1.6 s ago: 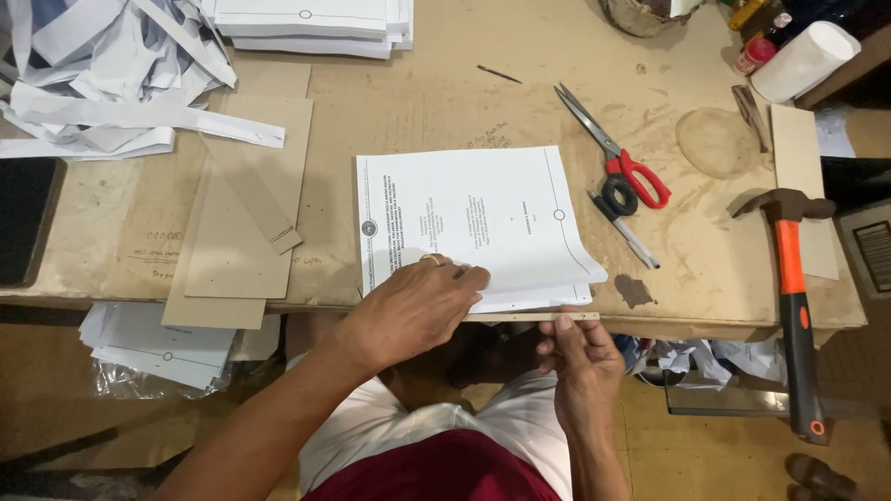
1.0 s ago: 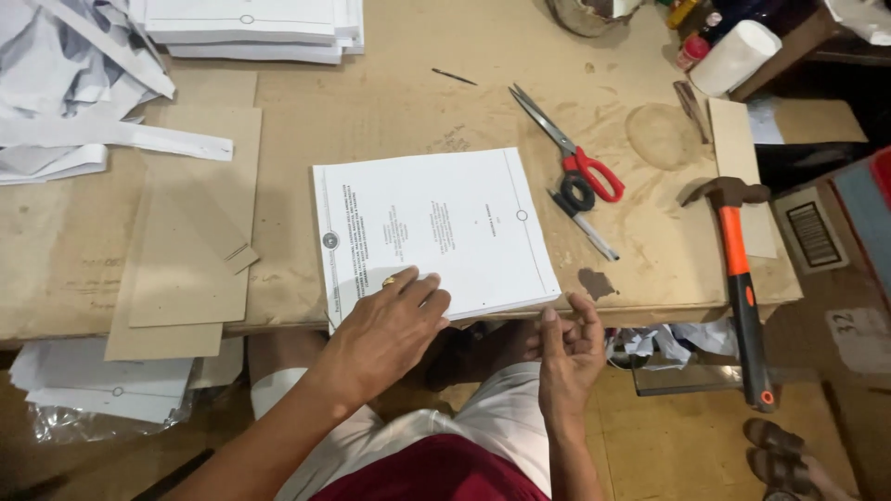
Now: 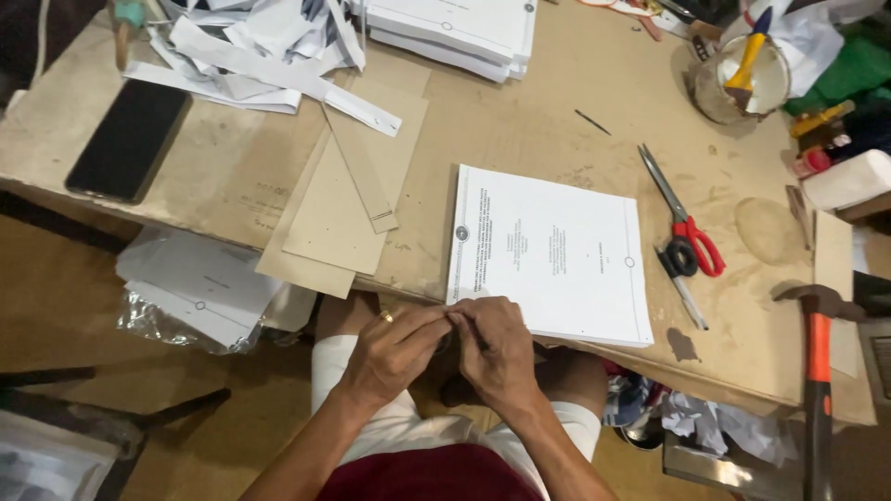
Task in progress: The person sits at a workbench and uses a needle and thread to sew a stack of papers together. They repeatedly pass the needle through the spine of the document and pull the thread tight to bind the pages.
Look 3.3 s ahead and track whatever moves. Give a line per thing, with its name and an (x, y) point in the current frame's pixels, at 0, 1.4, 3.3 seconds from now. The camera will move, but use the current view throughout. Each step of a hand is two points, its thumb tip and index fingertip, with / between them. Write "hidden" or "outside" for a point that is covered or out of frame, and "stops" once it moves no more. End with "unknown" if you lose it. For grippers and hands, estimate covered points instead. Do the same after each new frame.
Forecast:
left hand: (442, 319)/(452, 322) (451, 324)/(440, 323) (510, 333)/(500, 321)
right hand: (459, 313)/(451, 312) (857, 305)/(856, 282) outside

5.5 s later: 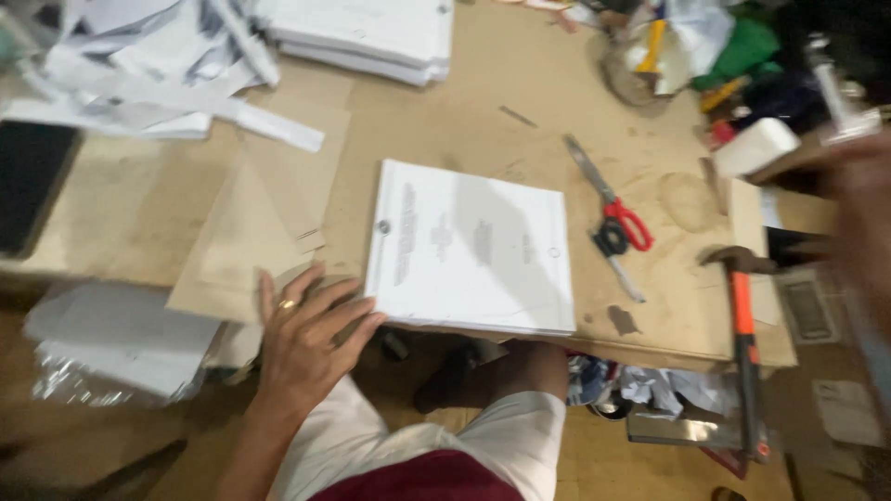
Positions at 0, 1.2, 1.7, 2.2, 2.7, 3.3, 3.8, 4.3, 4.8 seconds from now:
long needle with white thread: hidden (580, 240) (533, 303) (541, 251) (525, 303) (523, 301) (524, 300) (526, 300) (518, 303)
left hand: (381, 319)/(372, 309) (564, 283)/(557, 313) (529, 316)/(529, 324) (536, 231)/(537, 240) (492, 338)/(491, 308) (488, 320)/(478, 304) stops
right hand: (863, 166)/(832, 158) (595, 246)/(662, 194) (580, 331)/(539, 301) (570, 284)/(552, 275) (548, 285)/(542, 278) (530, 295)/(520, 292) (535, 291)/(526, 285) (537, 292)/(527, 283) (526, 296)/(516, 293)

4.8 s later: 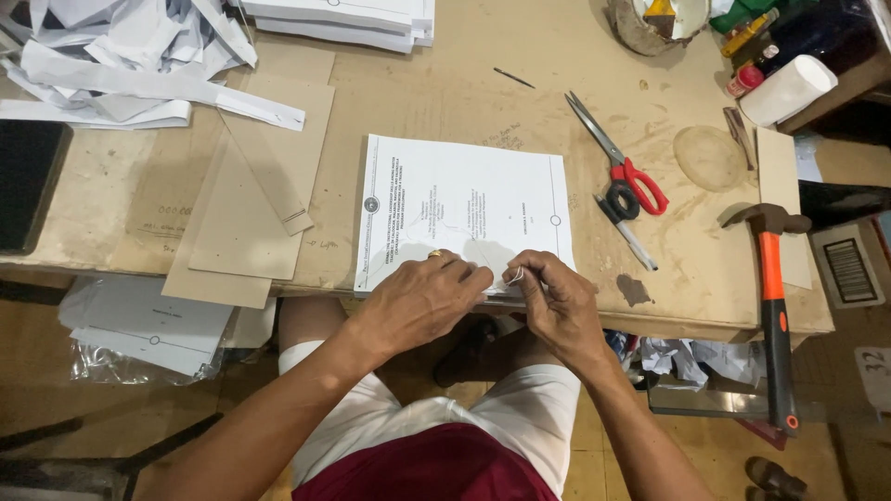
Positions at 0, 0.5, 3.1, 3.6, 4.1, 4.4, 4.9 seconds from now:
long needle with white thread: (511, 278) (518, 287) (492, 326) (491, 327) (520, 378) (540, 379) (629, 350)
left hand: (475, 297)/(471, 285) (482, 302)/(473, 284) (465, 306)/(486, 295) (464, 308)/(483, 293) (462, 301)/(478, 302) (464, 337)/(468, 336) (418, 393)/(425, 394)
right hand: (519, 271)/(509, 267) (522, 279)/(512, 277) (549, 391)/(548, 404) (495, 328)/(489, 318) (524, 401)/(517, 397) (558, 397)/(550, 383) (632, 363)/(619, 357)

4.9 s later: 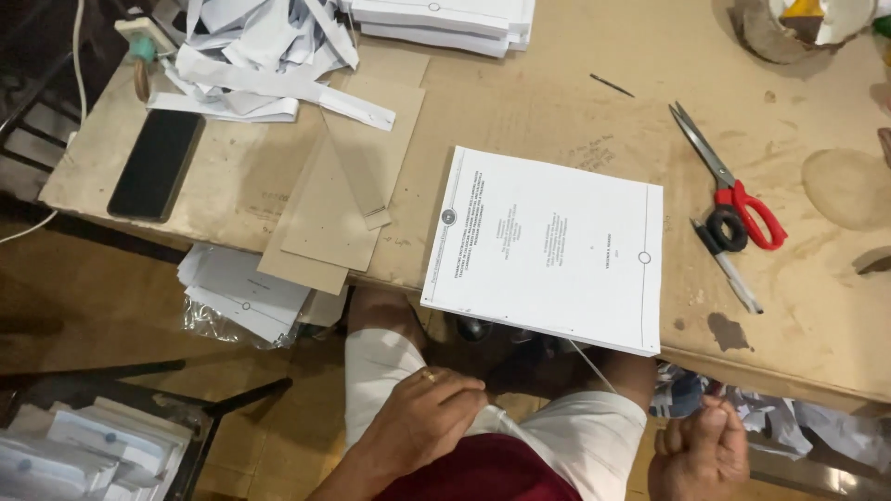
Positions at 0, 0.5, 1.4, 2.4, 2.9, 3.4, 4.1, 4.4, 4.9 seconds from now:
long needle with white thread: (716, 398) (652, 405) (658, 334) (651, 335) (651, 326) (647, 325) (640, 333) (648, 333) (647, 354)
left hand: (473, 401)/(480, 403) (611, 353)/(628, 336) (652, 314)/(649, 296) (651, 339)/(653, 299) (648, 309)/(646, 302) (649, 309)/(645, 302) (646, 324)/(647, 318) (648, 348)/(645, 329) (641, 368)/(659, 351)
right hand: (717, 413)/(702, 404) (658, 414)/(646, 404) (658, 366)/(653, 345) (655, 354)/(634, 352) (653, 355)/(633, 349) (651, 354)/(632, 347) (645, 362)/(626, 358) (650, 360)/(627, 354) (639, 365)/(629, 355)

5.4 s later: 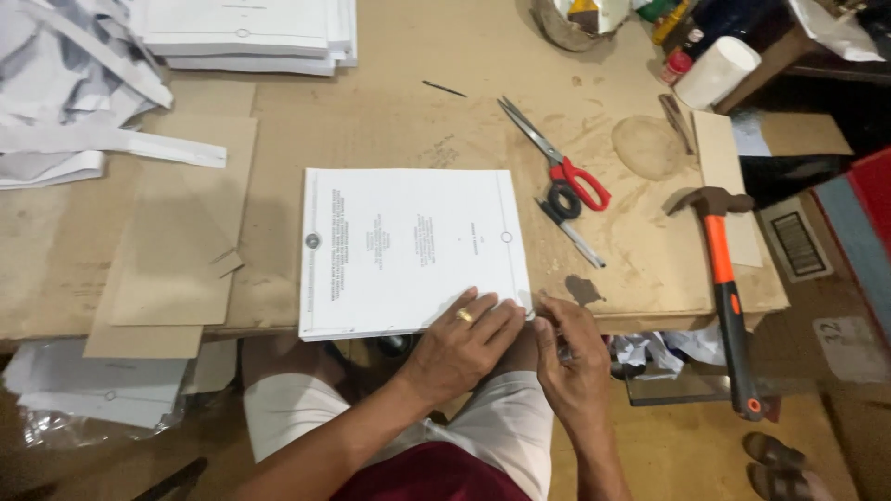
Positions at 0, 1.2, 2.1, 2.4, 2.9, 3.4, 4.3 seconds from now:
long needle with white thread: (533, 312) (700, 333) (476, 249) (472, 242) (467, 251) (459, 259) (457, 254)
left hand: (506, 324)/(519, 309) (456, 331)/(458, 308) (382, 414)/(397, 411) (344, 379)/(361, 337) (340, 348)/(337, 345) (339, 335)/(333, 331) (356, 374)/(348, 369)
right hand: (540, 322)/(540, 297) (716, 323)/(695, 323) (489, 270)/(482, 262) (482, 265)/(477, 260) (478, 260)/(472, 261) (466, 271)/(465, 270) (463, 272)/(469, 263)

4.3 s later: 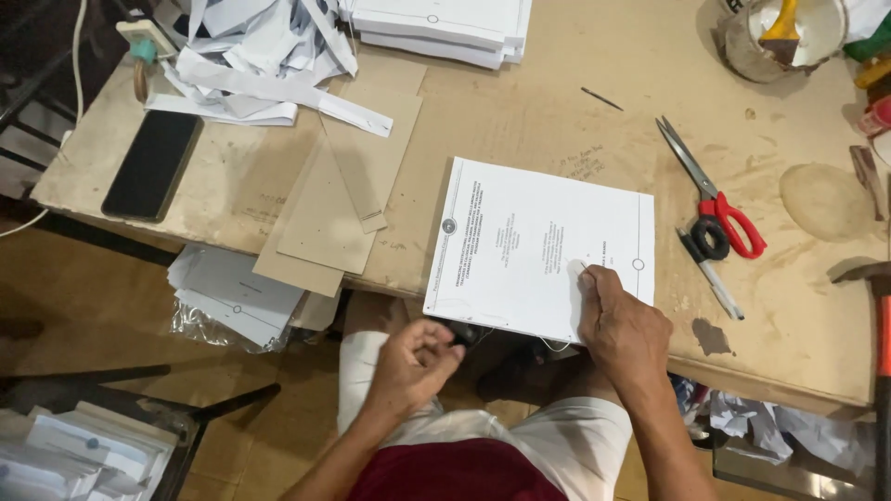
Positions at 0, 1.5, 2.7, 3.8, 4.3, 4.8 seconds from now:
long needle with white thread: (585, 264) (778, 303) outside (875, 392) (740, 386) (610, 346)
left hand: (461, 352)/(452, 345) (480, 341)/(480, 297) (492, 370)/(485, 345) (493, 396)/(496, 387) (575, 356)/(582, 376) (548, 342)/(550, 351)
right hand: (588, 284)/(594, 276) (798, 307)/(771, 303) outside (874, 400)/(838, 382) (739, 393)/(718, 381) (619, 348)/(611, 333)

